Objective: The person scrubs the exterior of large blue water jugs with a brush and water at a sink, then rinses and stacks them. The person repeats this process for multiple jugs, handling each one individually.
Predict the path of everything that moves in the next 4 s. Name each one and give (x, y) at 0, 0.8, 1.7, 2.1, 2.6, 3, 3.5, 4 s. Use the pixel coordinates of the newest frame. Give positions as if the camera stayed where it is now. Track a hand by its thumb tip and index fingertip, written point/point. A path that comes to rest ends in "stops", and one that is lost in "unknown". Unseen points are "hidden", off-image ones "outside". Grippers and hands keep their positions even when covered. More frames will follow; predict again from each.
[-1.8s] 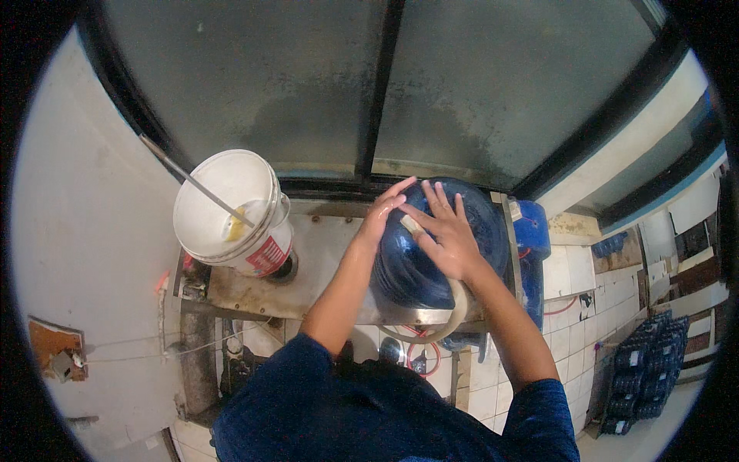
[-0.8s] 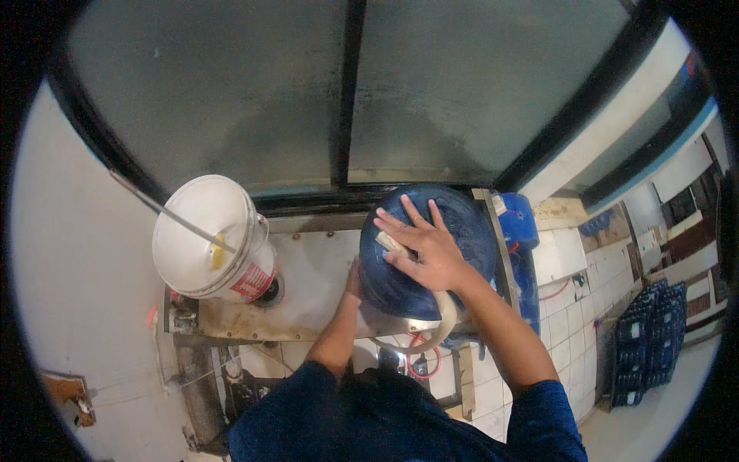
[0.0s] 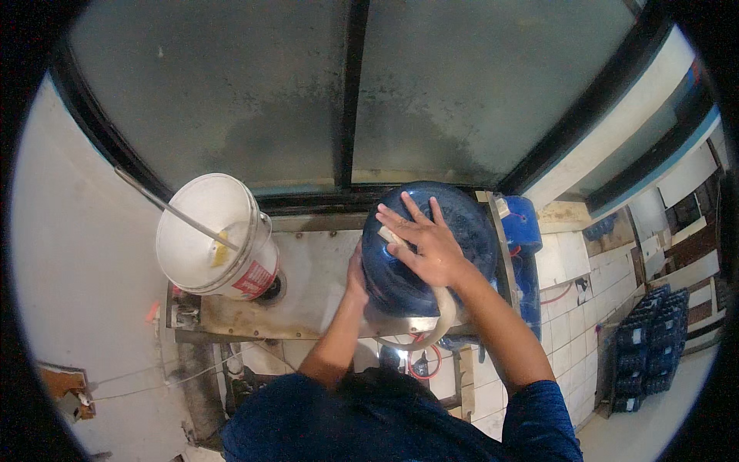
left hand: (361, 241)/(382, 235) (372, 234)/(390, 231) (358, 277)/(368, 266) (375, 200)/(406, 195) (369, 224)/(391, 222) (364, 283)/(375, 280) (335, 430)/(353, 414) (206, 448)/(227, 443)
right hand: (392, 249)/(380, 215) (395, 250)/(389, 215) (404, 262)/(387, 234) (403, 266)/(384, 236) (401, 263)/(384, 234) stops

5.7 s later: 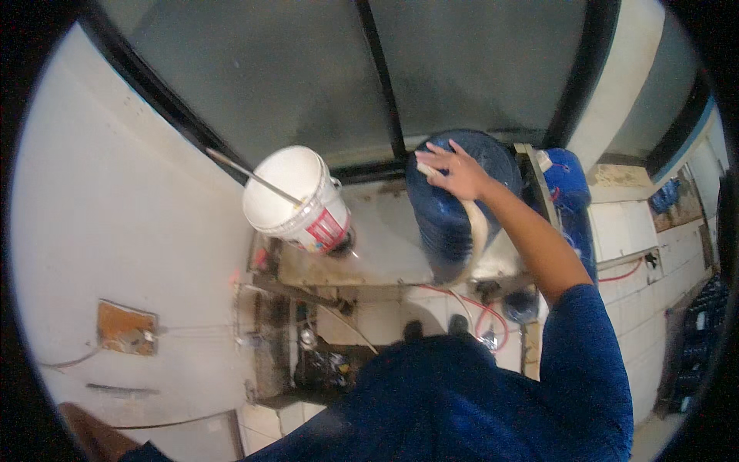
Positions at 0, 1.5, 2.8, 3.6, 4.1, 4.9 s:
large blue water jug: (461, 199) (458, 193) (461, 189) (455, 185) stops
beige water hose: (478, 245) (481, 232) (470, 236) (488, 231) (482, 237) (464, 235)

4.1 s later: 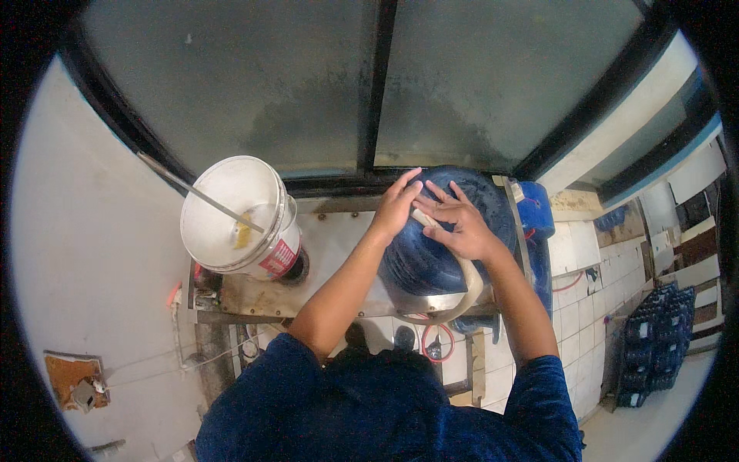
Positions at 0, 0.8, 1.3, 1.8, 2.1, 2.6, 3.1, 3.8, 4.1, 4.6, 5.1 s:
beige water hose: (473, 292) (458, 293) (464, 292) (464, 293) (471, 296) (470, 294) (468, 298) (461, 298) (462, 292) (476, 291) (474, 286)
left hand: (418, 183)/(421, 172) (404, 239)/(395, 210) (410, 216)/(402, 192) (405, 252)/(398, 220) (399, 200)/(419, 205) (402, 201)/(417, 200) (394, 234)/(398, 220) (391, 246)/(395, 239) (384, 248)/(383, 245) (391, 236)/(402, 232) (392, 211)/(412, 208)
right hand: (430, 234)/(416, 206) (418, 230)/(408, 201) (424, 232)/(410, 199) (426, 231)/(414, 201) (428, 242)/(411, 215) (430, 240)/(412, 215) (427, 250)/(405, 226) (422, 247)/(403, 219) (428, 231)/(415, 203) (433, 235)/(417, 208) (431, 228)/(413, 203)

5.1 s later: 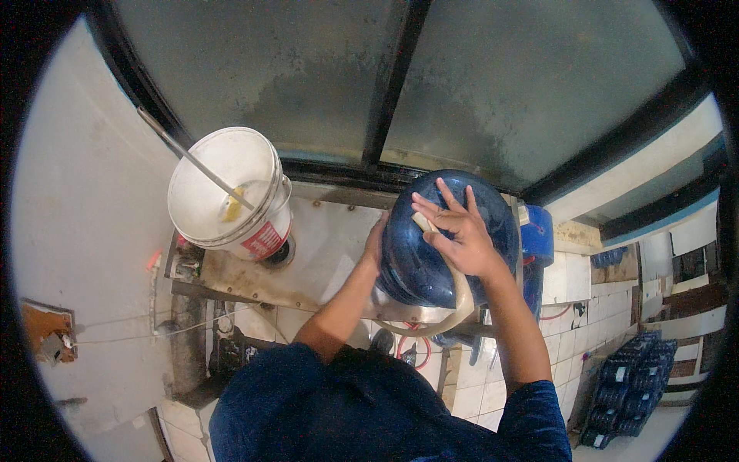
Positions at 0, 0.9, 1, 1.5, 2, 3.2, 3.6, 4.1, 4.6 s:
large blue water jug: (447, 239) (443, 241) (445, 244) (446, 252) (448, 246) (455, 253) stops
beige water hose: (464, 308) (449, 307) (441, 306) (448, 322) (443, 316) (465, 308) (462, 285) (479, 290) (495, 298)
left hand: (390, 211)/(412, 212) (385, 231)/(400, 232) (382, 243)/(395, 236) (396, 230)/(408, 226) (394, 209)/(415, 212) (416, 348)/(415, 330) (465, 329)/(460, 328) (498, 282)/(489, 256) (486, 332)/(488, 316)
right hand: (430, 239)/(415, 208) (428, 219)/(434, 178) (436, 217)/(445, 178) (425, 241)/(415, 198) (432, 231)/(430, 192) (520, 244)/(520, 237) (493, 284)/(473, 277) (469, 341)/(482, 320) (510, 258)/(518, 233)

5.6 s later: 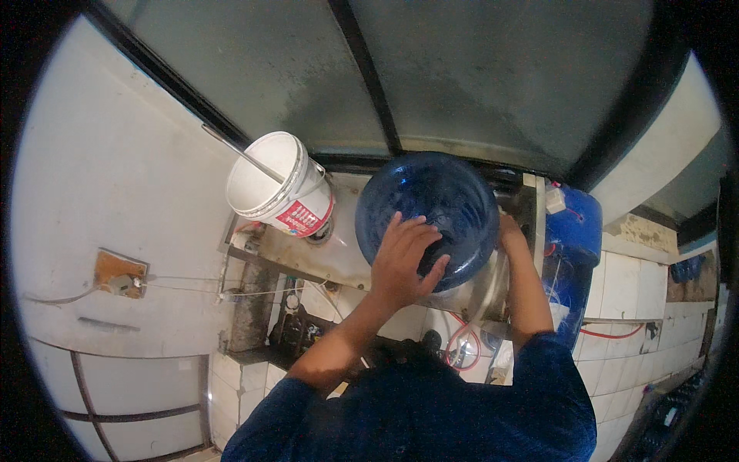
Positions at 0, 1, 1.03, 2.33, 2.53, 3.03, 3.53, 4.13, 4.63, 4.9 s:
large blue water jug: (427, 221) (417, 216) (419, 215) (435, 238) (443, 284) (439, 443) outside outside (636, 438) (664, 400)
beige water hose: (494, 283) (476, 286) (476, 286) (476, 286) (476, 286) (476, 286) (476, 286) hidden hidden hidden
left hand: (443, 256)/(438, 235) (342, 181)/(333, 177) (352, 183)/(342, 175) (345, 166)/(385, 141) (369, 251)/(415, 211) (464, 435)/(466, 429) (521, 429)/(510, 429) (601, 435)/(584, 440) (653, 396)/(645, 401) (668, 366)/(664, 371)
right hand: (494, 226)/(493, 222) (479, 178)/(474, 168) (481, 179)/(475, 169) (479, 300)/(468, 281) (467, 333)/(457, 312) outside/(425, 461) outside outside unknown

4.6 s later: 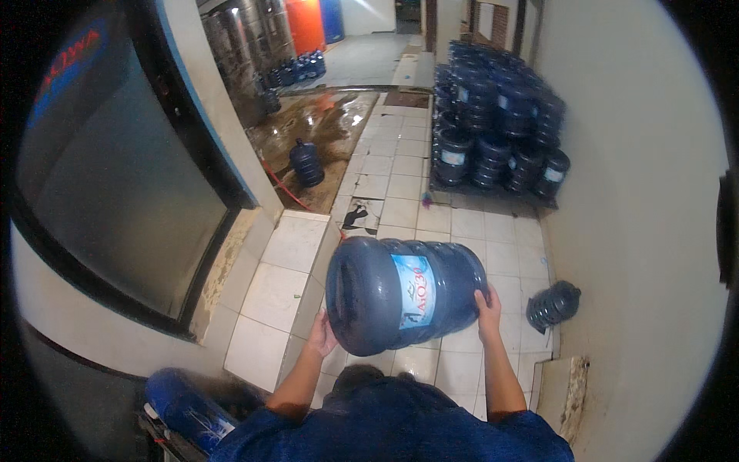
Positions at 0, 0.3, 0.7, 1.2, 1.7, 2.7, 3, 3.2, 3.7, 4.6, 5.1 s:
large blue water jug: (404, 295) (365, 234) (387, 158) (389, 108) (381, 81) (413, 49) (431, 35) (447, 29) (485, 33) (476, 30) (476, 30)
left hand: (322, 306)/(343, 303) (301, 275)/(319, 268) (334, 187)/(349, 189) (346, 134)/(359, 138) (348, 100)/(358, 101) (381, 68)/(387, 70) (409, 50)/(416, 51) (431, 36)/(439, 38) (482, 19)/(487, 23) (451, 66)/(451, 68) (415, 102)/(416, 103)
right hand: (476, 293)/(480, 282) (427, 227)/(434, 217) (441, 176)/(451, 174) (428, 125)/(434, 123) (413, 94)/(418, 94) (432, 56)/(443, 55) (449, 44)/(460, 42) (467, 43)/(477, 44) (499, 58)/(504, 65) (441, 74)/(446, 80) (351, 131)/(350, 133)

